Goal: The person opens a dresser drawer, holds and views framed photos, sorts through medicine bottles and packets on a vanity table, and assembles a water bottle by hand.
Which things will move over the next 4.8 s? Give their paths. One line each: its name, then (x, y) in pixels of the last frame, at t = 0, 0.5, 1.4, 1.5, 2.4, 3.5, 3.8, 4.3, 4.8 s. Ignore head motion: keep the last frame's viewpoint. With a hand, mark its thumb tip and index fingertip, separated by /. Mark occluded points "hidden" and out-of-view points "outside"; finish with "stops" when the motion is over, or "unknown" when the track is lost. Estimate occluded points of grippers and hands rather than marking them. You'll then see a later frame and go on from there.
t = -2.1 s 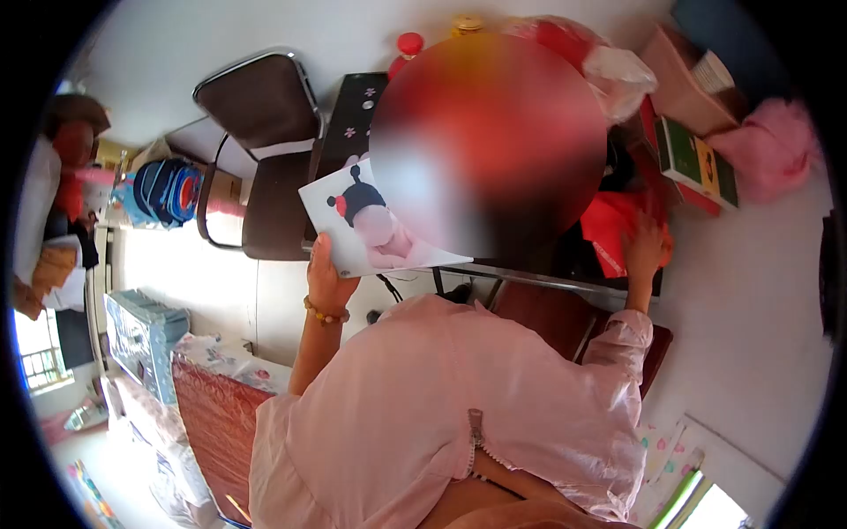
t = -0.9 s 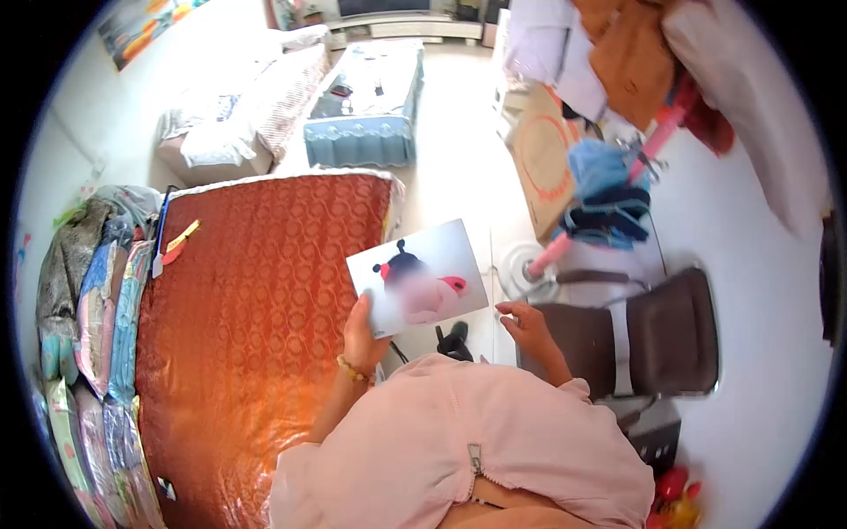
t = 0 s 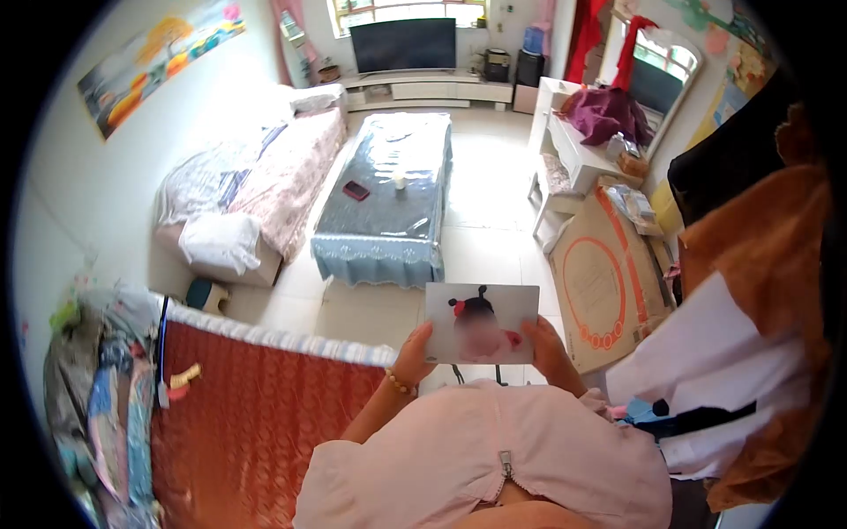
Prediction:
baby photo plaque: (482, 323) (508, 215) (560, 119) (561, 116) (574, 110) (601, 106) (619, 107) (595, 101) (588, 101)
silver blister packs: hidden (632, 148) (632, 148) (632, 148) (629, 144) (651, 148) (645, 157) (638, 155) (645, 152)
left hand: (425, 325)/(447, 318) (487, 215)/(500, 218) (539, 106)/(546, 112) (543, 107)/(547, 111) (562, 97)/(562, 101) (590, 97)/(591, 98) (607, 99)/(609, 99) (584, 93)/(586, 93) (576, 94)/(578, 94)
right hand: (526, 321)/(513, 314) (548, 210)/(533, 210) (579, 127)/(574, 128) (577, 119)/(573, 120) (629, 149)/(635, 142) (651, 146)/(655, 143) (647, 153)/(651, 154) (641, 151)/(640, 151) (645, 147)/(645, 147)

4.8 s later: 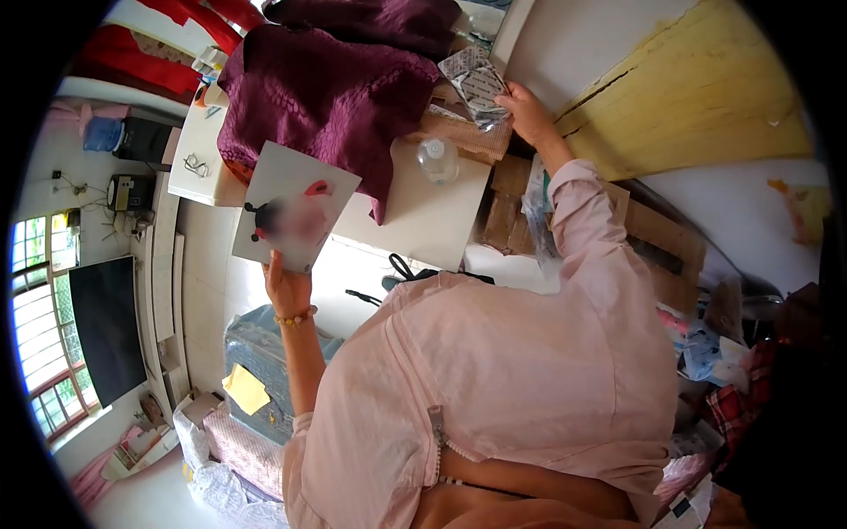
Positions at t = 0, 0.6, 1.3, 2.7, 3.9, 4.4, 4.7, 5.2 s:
baby photo plaque: (295, 206) (316, 219) (374, 233) (386, 271) (176, 361) (174, 374) (164, 379) (162, 366)
silver blister packs: (475, 83) (493, 88) (406, 162) (438, 118) stops
clear plastic photo stand: hidden (443, 97) hidden hidden (213, 380) (207, 398) (197, 393) (190, 377)
left hand: (274, 254)/(270, 239) (288, 255)/(291, 239) (327, 250)/(343, 228) (349, 277)/(358, 261) (180, 382)/(176, 375) (176, 392)/(172, 385) (172, 400)/(167, 394) (170, 392)/(167, 384)
right hand: (493, 97)/(486, 90) (511, 107)/(508, 84) (433, 186)/(418, 172) (376, 238)/(339, 241) (203, 368)/(195, 364) (195, 386)/(188, 386) (191, 383)/(184, 383) (186, 372)/(180, 359)

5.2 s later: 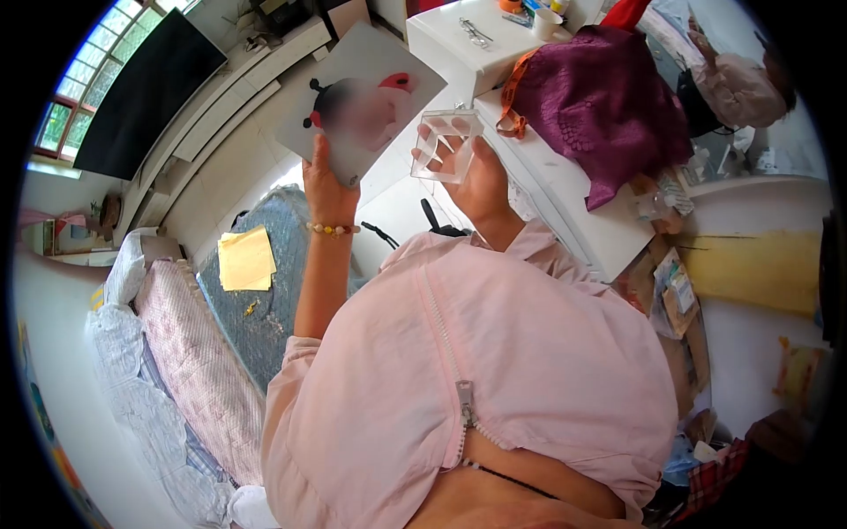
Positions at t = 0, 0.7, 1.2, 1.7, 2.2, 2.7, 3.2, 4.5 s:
baby photo plaque: (360, 103) (413, 73) (413, 97) (435, 104) (610, 270) (570, 253) (568, 233) (576, 243)
clear plastic photo stand: (443, 147) (481, 111) hidden hidden hidden hidden hidden hidden
left hand: (319, 139)/(320, 130) (370, 100)/(381, 101) (365, 105)/(371, 110) (356, 98)/(378, 86) (595, 205)/(592, 206) (540, 179)/(568, 185) (548, 200)/(553, 191) (528, 215)/(519, 200)
right hand: (484, 137)/(453, 120) (464, 134)/(509, 79) (560, 223)/(539, 173) (570, 278)/(528, 238) (603, 355)/(616, 333) (563, 318)/(572, 305) (559, 279)/(563, 275) (546, 260)/(559, 248)

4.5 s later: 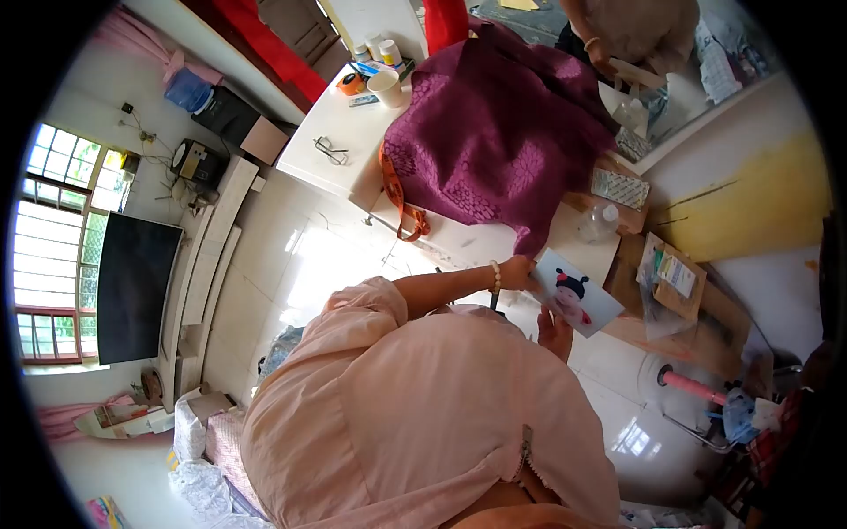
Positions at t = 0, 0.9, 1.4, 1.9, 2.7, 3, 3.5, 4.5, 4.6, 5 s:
baby photo plaque: (574, 294) (352, 189) (363, 121) (346, 144) (364, 150) (369, 150) (373, 156) stops
stack of medicine boxes and pill bottles: (376, 60) (376, 60) (376, 60) (376, 60) (392, 65) (393, 67) (394, 68) (391, 68) stops
left hand: (538, 292)/(527, 282) (305, 198)/(320, 177) (300, 113)/(311, 105) (312, 95)/(323, 87) (365, 75)/(381, 59) (365, 76)/(380, 61) (367, 78)/(387, 60) (378, 60)/(392, 52) stops
right hand: (561, 315)/(565, 301) (347, 216)/(354, 203) (349, 146)/(354, 137) (324, 169)/(333, 159) (338, 169)/(356, 161) (342, 167)/(360, 161) (346, 172)/(362, 165) (347, 168)/(368, 163) stops

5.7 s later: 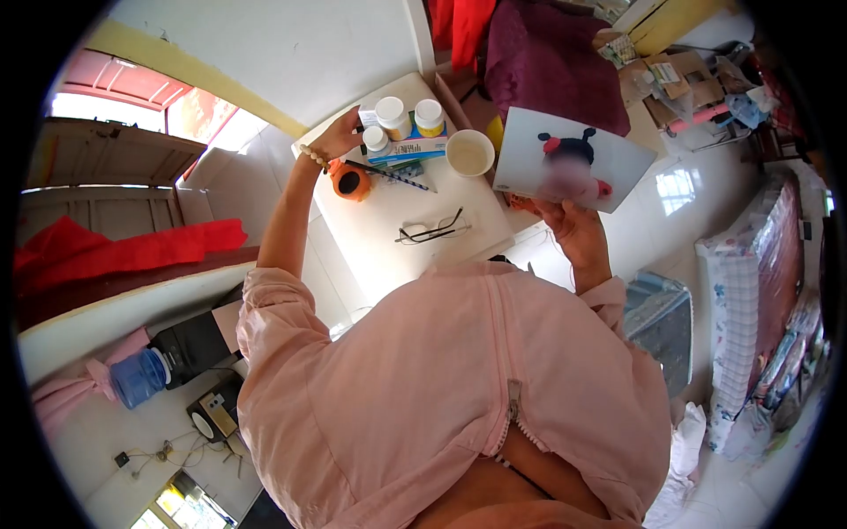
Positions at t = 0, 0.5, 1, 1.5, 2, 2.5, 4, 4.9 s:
baby photo plaque: (570, 161) (572, 152) (506, 61) (377, 27) (352, 47) (364, 79) (371, 88) (371, 82)
small white box: (367, 118) (320, 133) (381, 236) stops
left hand: (375, 132)/(379, 114) (329, 151)/(318, 131) (380, 253)/(370, 231) (309, 147)/(291, 121) (330, 94)/(333, 86) (333, 113)/(338, 110) (349, 125)/(343, 118) (386, 175)/(381, 117)
right hand: (565, 200)/(554, 180) (567, 193)/(559, 171) (514, 110)/(492, 99) (403, 55)/(395, 63) (379, 62)/(370, 69) (399, 72)/(404, 69) (410, 73)/(413, 77) (475, 167)/(461, 117)

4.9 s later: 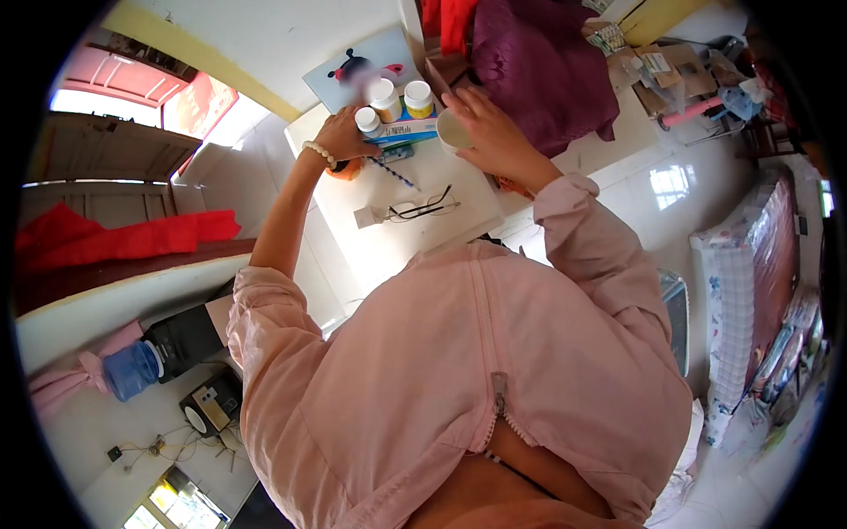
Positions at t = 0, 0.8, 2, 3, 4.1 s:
stack of medicine boxes and pill bottles: (394, 112) (393, 108) (257, 150) (395, 137) (633, 81)
white paper cup: (455, 130) (460, 153) (435, 142) (446, 145) (446, 145)
left hand: (377, 155)/(372, 99) (377, 151)/(371, 101) (260, 198)/(243, 166) (370, 203)/(374, 158) (631, 120)/(624, 91)
right hand: (463, 144)/(448, 95) (468, 170)/(451, 125) (440, 163)/(420, 124) (573, 263)/(589, 233) (706, 155)/(708, 137)

